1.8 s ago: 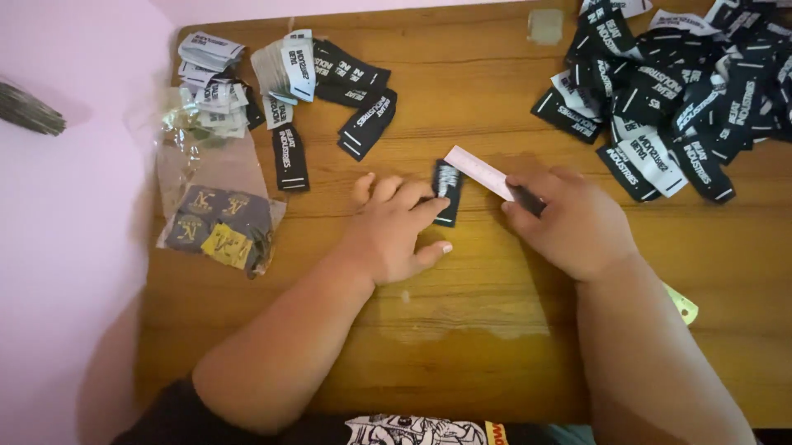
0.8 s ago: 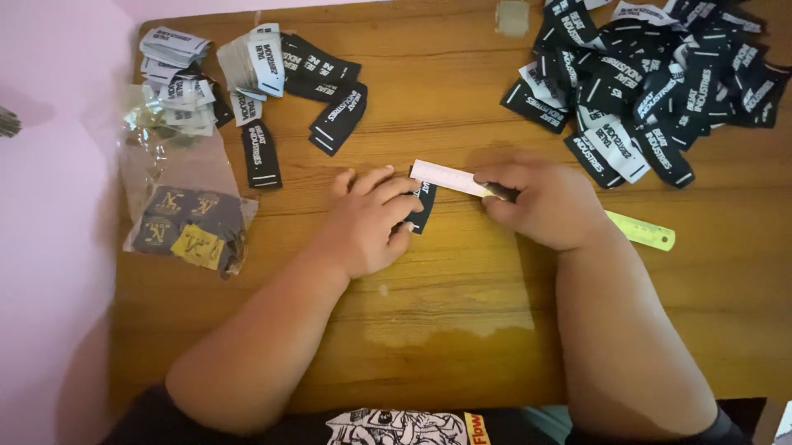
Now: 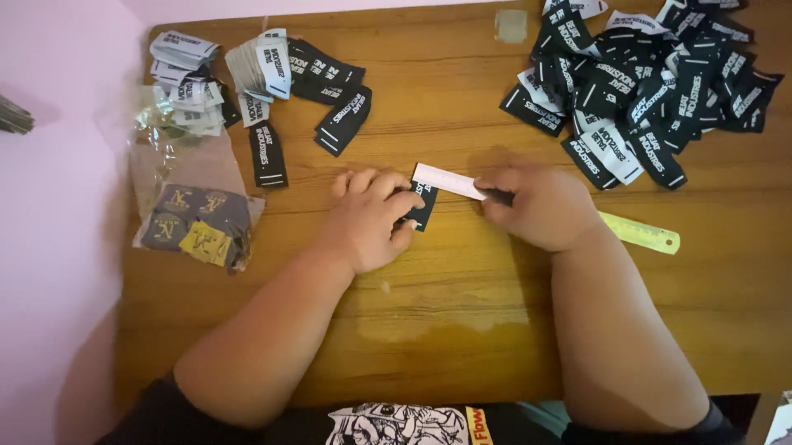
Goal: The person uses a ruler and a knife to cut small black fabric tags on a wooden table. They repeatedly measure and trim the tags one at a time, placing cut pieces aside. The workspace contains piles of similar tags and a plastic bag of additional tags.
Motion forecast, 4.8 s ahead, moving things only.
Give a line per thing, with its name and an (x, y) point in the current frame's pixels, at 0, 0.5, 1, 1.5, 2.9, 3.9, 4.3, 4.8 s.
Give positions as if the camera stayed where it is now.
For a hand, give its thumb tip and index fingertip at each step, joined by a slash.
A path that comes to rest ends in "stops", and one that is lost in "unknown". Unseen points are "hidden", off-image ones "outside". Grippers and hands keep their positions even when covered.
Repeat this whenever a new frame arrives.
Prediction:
steel ruler: (468, 187) (464, 186) (462, 185) (463, 184) (474, 188) (458, 179) (449, 190) (450, 194)
black fabric tag with white lettering: (423, 199) (421, 200) (420, 200) (421, 201) (424, 192) (420, 178) (428, 195) (430, 198)
left hand: (410, 228)/(415, 207) (411, 226)/(417, 193) (410, 226)/(416, 193) (410, 226)/(417, 193) (418, 224)/(415, 189) (425, 241)/(426, 194) (427, 250)/(426, 203) (424, 250)/(429, 207)
right hand: (481, 205)/(479, 184) (479, 205)/(475, 186) (481, 206)/(476, 187) (482, 204)/(477, 187) (490, 206)/(482, 183) (471, 205)/(467, 182) (461, 211)/(464, 193) (462, 213)/(463, 198)

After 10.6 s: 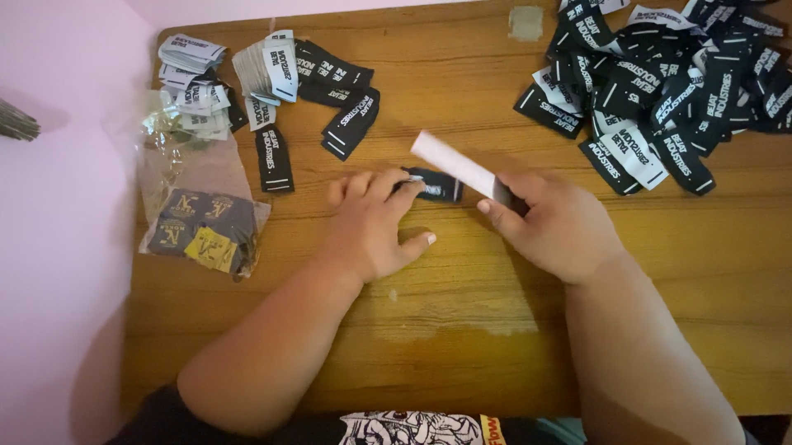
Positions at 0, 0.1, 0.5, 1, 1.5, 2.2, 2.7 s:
steel ruler: (476, 177) (477, 178) (475, 195) (481, 192) (471, 199) (468, 202) (475, 198)
black fabric tag with white lettering: (431, 185) (425, 181) (418, 179) (426, 196) (421, 202) stops
left hand: (426, 238)/(420, 185) (423, 235)/(414, 176) (422, 226)/(406, 182) (414, 216)/(407, 205) (418, 221)/(412, 195) (412, 216)/(415, 193) (410, 215)/(417, 188)
right hand: (481, 201)/(493, 172) (487, 204)/(498, 179) (480, 215)/(495, 198) (481, 212)/(489, 179) (473, 221)/(473, 187) (486, 224)/(485, 205) (488, 223)/(494, 203)

